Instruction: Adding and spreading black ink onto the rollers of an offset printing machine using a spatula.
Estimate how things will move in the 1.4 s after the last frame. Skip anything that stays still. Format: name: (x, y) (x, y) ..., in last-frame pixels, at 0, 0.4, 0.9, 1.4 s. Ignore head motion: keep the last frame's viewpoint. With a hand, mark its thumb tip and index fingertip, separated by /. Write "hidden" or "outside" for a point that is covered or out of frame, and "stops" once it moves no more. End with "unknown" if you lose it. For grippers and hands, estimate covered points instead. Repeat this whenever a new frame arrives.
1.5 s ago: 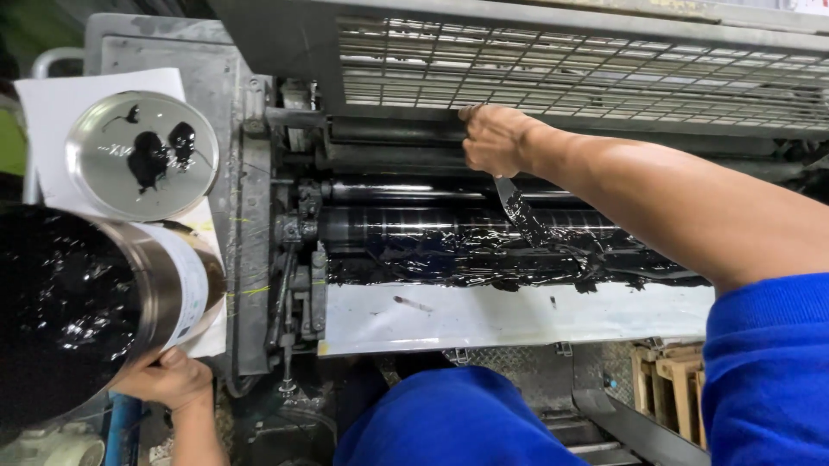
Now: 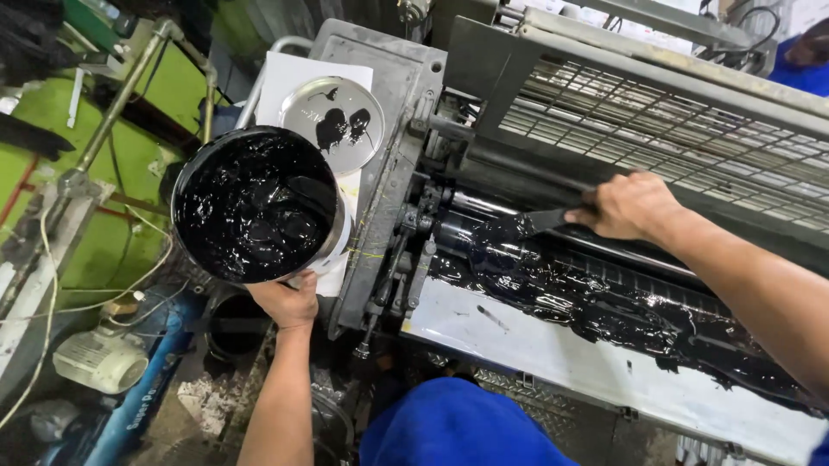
metal ink spatula: (538, 223) (515, 248) (541, 238) (615, 245)
left hand: (314, 269)/(286, 252) (314, 273)/(293, 259) (314, 275)/(256, 253) (309, 272)/(245, 251)
right hand: (567, 221)/(600, 208) (555, 245)/(541, 225) (593, 243)/(573, 216) (679, 276)/(662, 232)

